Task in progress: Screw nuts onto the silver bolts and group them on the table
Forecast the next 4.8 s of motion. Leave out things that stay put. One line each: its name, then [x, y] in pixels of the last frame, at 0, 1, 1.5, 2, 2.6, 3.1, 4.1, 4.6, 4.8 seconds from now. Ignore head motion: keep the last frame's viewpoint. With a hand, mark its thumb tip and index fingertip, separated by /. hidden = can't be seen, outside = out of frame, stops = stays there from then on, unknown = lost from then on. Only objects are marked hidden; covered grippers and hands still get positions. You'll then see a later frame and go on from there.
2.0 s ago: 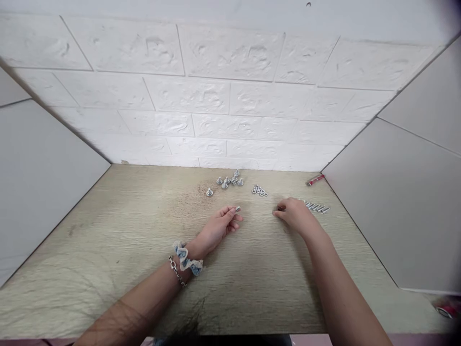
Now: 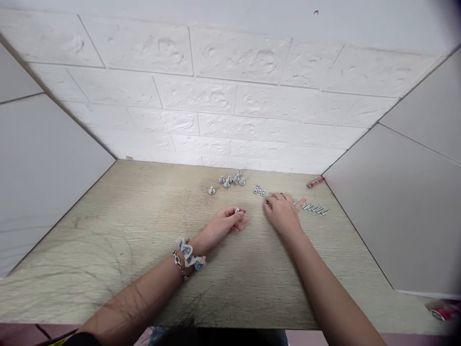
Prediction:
silver bolt: [238, 210] [236, 211] [244, 220] [233, 203] [237, 208] [239, 209] [234, 209] stops
silver washer: [237, 211] [235, 212] [234, 207] [232, 203] [236, 208] [238, 209] [232, 209] stops
small silver nut: [267, 200] [240, 211] hidden hidden [239, 208] stops
left hand: [245, 213]/[246, 214] [240, 214]/[244, 221] [246, 223]/[247, 233] [236, 205]/[239, 209] [238, 212]/[244, 203] [238, 213]/[243, 202] [235, 213]/[242, 209] stops
right hand: [267, 203]/[265, 204] [244, 213]/[234, 211] [242, 205]/[238, 201] [237, 210]/[231, 199] [244, 211]/[236, 206] [242, 209]/[244, 214] [239, 215]/[234, 211] stops

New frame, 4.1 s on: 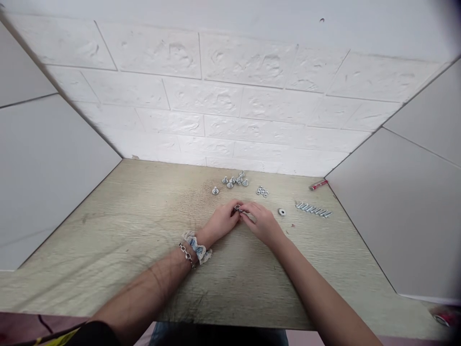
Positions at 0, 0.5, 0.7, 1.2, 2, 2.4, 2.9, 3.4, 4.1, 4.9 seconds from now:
left hand: [239, 213]/[246, 209] [239, 214]/[243, 213] [241, 215]/[244, 212] [244, 215]/[247, 212] [243, 215]/[244, 214] [245, 215]/[244, 212] [245, 219]/[244, 218] [245, 216]/[244, 211] [247, 219]/[241, 212] [243, 220]/[240, 214]
right hand: [243, 215]/[237, 211] [243, 214]/[235, 209] [242, 214]/[235, 208] [242, 211]/[237, 206] [242, 212]/[237, 207] [245, 209]/[242, 205] [244, 208]/[248, 217] [247, 205]/[247, 215] [247, 207]/[246, 207] [243, 216]/[238, 212]

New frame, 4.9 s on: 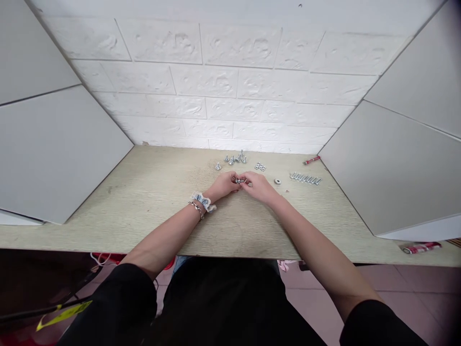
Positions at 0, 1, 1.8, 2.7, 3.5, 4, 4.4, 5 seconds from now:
silver bolt: [237, 181] hidden [239, 180] [232, 176] [229, 172] [236, 180] hidden hidden
silver washer: [236, 181] hidden [238, 180] [232, 176] [229, 172] [236, 180] hidden hidden
small silver nut: [239, 181] hidden [240, 180] [232, 176] [230, 171] [237, 180] hidden hidden
left hand: [242, 188]/[239, 183] [239, 188]/[239, 184] [242, 188]/[247, 185] [237, 170]/[239, 168] [233, 166]/[235, 164] [242, 174]/[244, 168] [247, 180]/[240, 166] [244, 179]/[244, 173]
right hand: [242, 183]/[237, 181] [236, 179]/[241, 181] [241, 183]/[234, 180] [239, 178]/[237, 186] [237, 182]/[232, 183] [233, 187]/[230, 175] [240, 184]/[234, 181] [237, 189]/[240, 191]

